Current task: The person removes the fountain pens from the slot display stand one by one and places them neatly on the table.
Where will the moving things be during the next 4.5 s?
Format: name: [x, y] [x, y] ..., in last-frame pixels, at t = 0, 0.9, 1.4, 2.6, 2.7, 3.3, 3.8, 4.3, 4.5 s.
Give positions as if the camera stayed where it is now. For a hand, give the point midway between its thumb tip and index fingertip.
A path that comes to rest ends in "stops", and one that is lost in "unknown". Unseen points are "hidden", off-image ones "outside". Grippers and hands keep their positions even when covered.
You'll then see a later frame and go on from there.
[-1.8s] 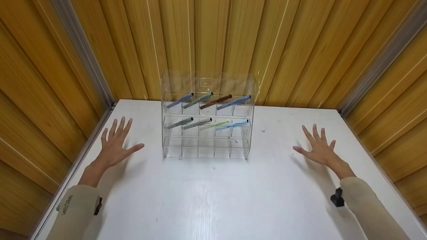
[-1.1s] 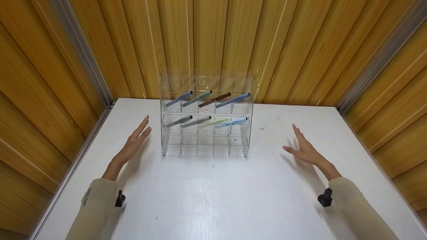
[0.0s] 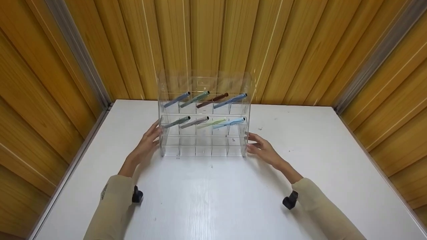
light blue fountain pen: [229, 123] [229, 123] [229, 123] [230, 122] [230, 122] [240, 120] [252, 119] [262, 119] [264, 122]
right hand: [250, 142] [257, 135] [251, 130] [238, 123] [238, 123] [249, 121] [259, 119] [269, 118] [270, 119]

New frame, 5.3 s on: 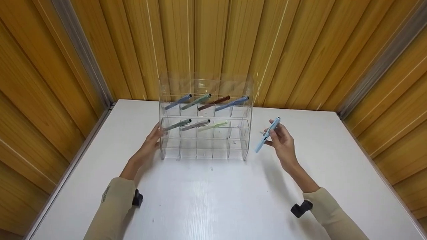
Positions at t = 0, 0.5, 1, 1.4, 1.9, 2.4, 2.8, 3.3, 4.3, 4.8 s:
light blue fountain pen: [268, 134] [266, 141] [264, 146] [265, 149] [262, 160] [261, 166] stops
right hand: [274, 128] [272, 133] [268, 141] [269, 144] [265, 151] [264, 159] [262, 160] [262, 160] [259, 156] [245, 149]

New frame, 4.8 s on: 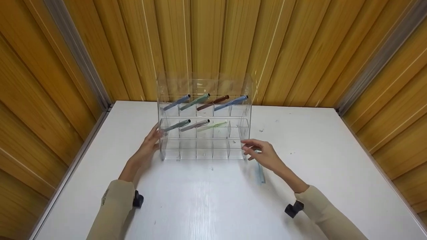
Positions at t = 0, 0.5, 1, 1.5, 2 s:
right hand: [246, 148] [233, 134] [224, 126] [221, 126] [227, 126]

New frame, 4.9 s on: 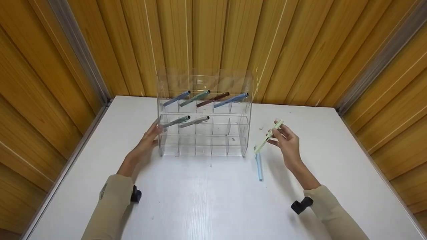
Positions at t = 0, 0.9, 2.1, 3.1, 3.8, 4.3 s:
light green fountain pen: [269, 137] [274, 147] [272, 159] [268, 162] stops
right hand: [277, 128] [279, 137] [273, 149] [269, 153] [273, 148] [270, 143]

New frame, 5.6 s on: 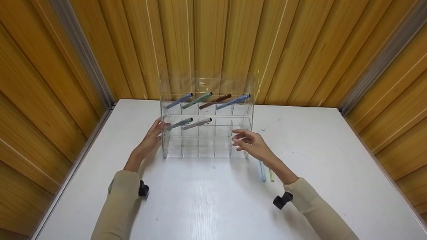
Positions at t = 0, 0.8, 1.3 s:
right hand: [237, 139] [217, 126] [207, 124]

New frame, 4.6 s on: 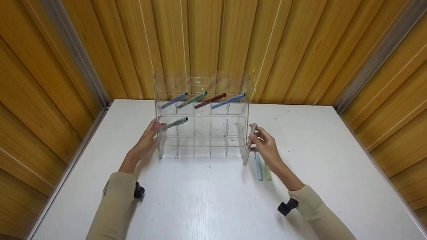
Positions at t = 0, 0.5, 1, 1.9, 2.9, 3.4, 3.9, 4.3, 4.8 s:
grayish pink fountain pen: [250, 144] [264, 149] [275, 153] [276, 159] [275, 163] stops
right hand: [254, 132] [267, 137] [279, 141] [280, 147] [277, 152] [278, 152] [277, 150] [266, 148] [251, 144]

